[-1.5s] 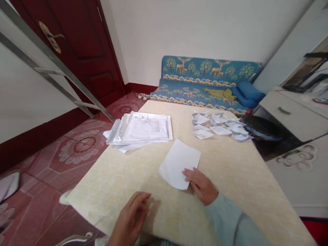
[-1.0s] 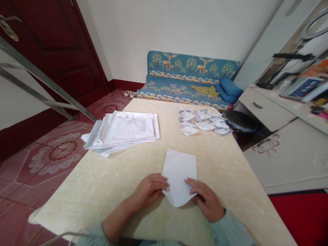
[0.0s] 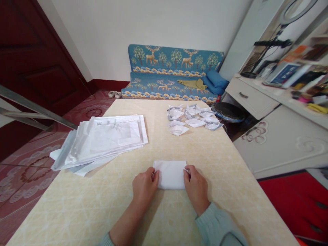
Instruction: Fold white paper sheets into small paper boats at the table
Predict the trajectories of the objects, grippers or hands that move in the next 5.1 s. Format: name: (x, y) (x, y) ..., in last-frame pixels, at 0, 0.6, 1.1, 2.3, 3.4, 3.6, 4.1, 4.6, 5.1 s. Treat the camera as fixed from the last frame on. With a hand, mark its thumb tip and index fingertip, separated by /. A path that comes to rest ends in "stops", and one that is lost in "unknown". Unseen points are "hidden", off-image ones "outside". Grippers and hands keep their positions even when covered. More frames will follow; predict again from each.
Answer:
white paper sheet: (170, 174) (170, 175) (170, 175) (170, 174) (171, 175) (172, 175) (172, 175) (177, 175) (174, 175)
left hand: (156, 172)/(154, 177) (156, 171)/(154, 176) (156, 171)/(153, 176) (155, 169)/(152, 174) (161, 170)/(162, 170) (165, 171)/(166, 170) (168, 180)/(169, 164) (167, 180)/(170, 165) (172, 178)/(172, 163)
right hand: (187, 171)/(186, 168) (186, 171)/(184, 167) (187, 171)/(184, 167) (186, 171)/(184, 167) (185, 171)/(183, 169) (185, 171)/(184, 169) (186, 171)/(184, 168) (151, 175)/(160, 155) (183, 167)/(183, 154)

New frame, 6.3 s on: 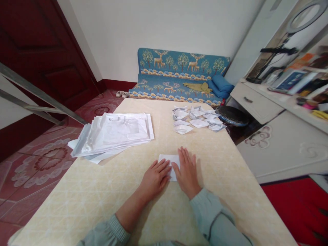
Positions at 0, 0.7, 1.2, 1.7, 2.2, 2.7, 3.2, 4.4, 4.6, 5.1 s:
white paper sheet: (172, 167) (174, 167) (172, 152) (173, 145) (173, 155) (173, 156) (174, 155) (174, 156) (174, 156) (175, 159)
left hand: (168, 177)/(174, 167) (161, 170)/(160, 157) (163, 144)/(162, 141) (163, 136)/(160, 134) (169, 142)/(167, 139) (170, 142)/(168, 140) (174, 143)/(173, 139) (171, 141)/(168, 143) (171, 141)/(167, 142) (170, 141)/(166, 137)
right hand: (173, 164)/(177, 150) (182, 163)/(184, 150) (177, 147)/(180, 150) (180, 143)/(180, 146) (180, 143)/(181, 143) (181, 142)/(183, 143) (182, 142)/(180, 143) (183, 142)/(183, 145) (183, 142)/(183, 145) (183, 142)/(186, 143)

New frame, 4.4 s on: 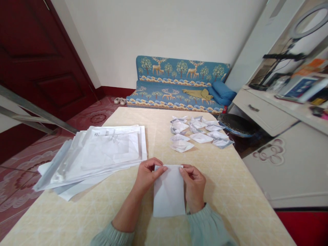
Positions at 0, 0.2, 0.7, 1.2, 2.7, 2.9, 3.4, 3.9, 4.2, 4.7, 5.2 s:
white paper sheet: (169, 191) (170, 190) (171, 195) (175, 223) (175, 167) (180, 169) (164, 161) (173, 179) (175, 166) (170, 170) (160, 180)
left hand: (166, 168)/(163, 169) (166, 168)/(161, 169) (165, 167)/(160, 160) (173, 190)/(161, 194) (156, 162)/(155, 172) (160, 164)/(158, 175) (149, 158)/(150, 166) (153, 158)/(154, 161) (173, 172)/(173, 165) (157, 159)/(154, 169) (152, 157)/(153, 162)
right hand: (181, 169)/(182, 173) (181, 169)/(182, 172) (181, 169)/(186, 169) (171, 182)/(176, 172) (166, 175)/(170, 165) (167, 174)/(172, 165) (198, 166)/(194, 171) (182, 170)/(182, 174) (185, 167)/(183, 168) (179, 169)/(179, 172) (170, 187)/(171, 194)

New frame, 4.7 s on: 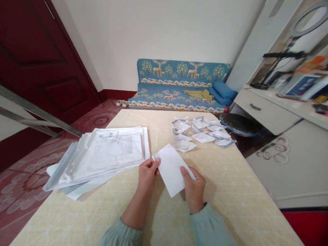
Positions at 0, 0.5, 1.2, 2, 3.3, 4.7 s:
white paper sheet: (173, 169) (164, 180) (176, 173) (171, 176) (171, 181) (170, 180)
left hand: (160, 159)/(157, 169) (155, 157)/(156, 162) (174, 183)/(178, 177) (165, 188)/(174, 184) (164, 175)/(162, 181) (162, 174)/(158, 182)
right hand: (182, 168)/(182, 171) (174, 186)/(175, 193) (183, 178)/(183, 182) (181, 182)/(176, 184) (178, 176)/(181, 182) (178, 174)/(181, 180)

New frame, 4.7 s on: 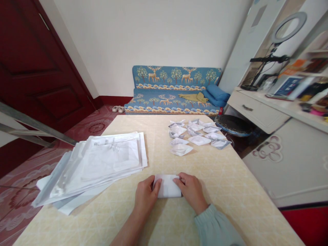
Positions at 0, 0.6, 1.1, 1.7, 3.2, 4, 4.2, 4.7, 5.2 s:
right hand: (176, 179)/(179, 185) (176, 179)/(179, 185) (176, 179)/(179, 185) (176, 179)/(179, 185) (177, 180)/(177, 183) (176, 181)/(177, 183) (175, 181)/(175, 183) (175, 180)/(177, 176) (174, 179)/(177, 184)

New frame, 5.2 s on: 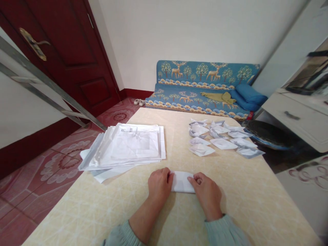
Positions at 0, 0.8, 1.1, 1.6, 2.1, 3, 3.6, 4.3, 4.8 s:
white paper sheet: (182, 182) (182, 176) (180, 176) (179, 176) (178, 178) (189, 194) (189, 196) (192, 195) (190, 193)
left hand: (171, 174)/(169, 177) (170, 169)/(172, 170) (170, 169)/(170, 171) (169, 170)/(168, 173) (168, 168)/(162, 169) (183, 184)/(180, 175) (179, 178)/(177, 174) (179, 179)/(176, 182) (178, 176)/(176, 169)
right hand: (191, 177)/(194, 182) (194, 176)/(197, 179) (192, 176)/(195, 179) (191, 177)/(193, 179) (190, 178)/(193, 181) (189, 181)/(191, 189) (190, 181)/(194, 189) (192, 181)/(195, 189) (191, 178)/(193, 185)

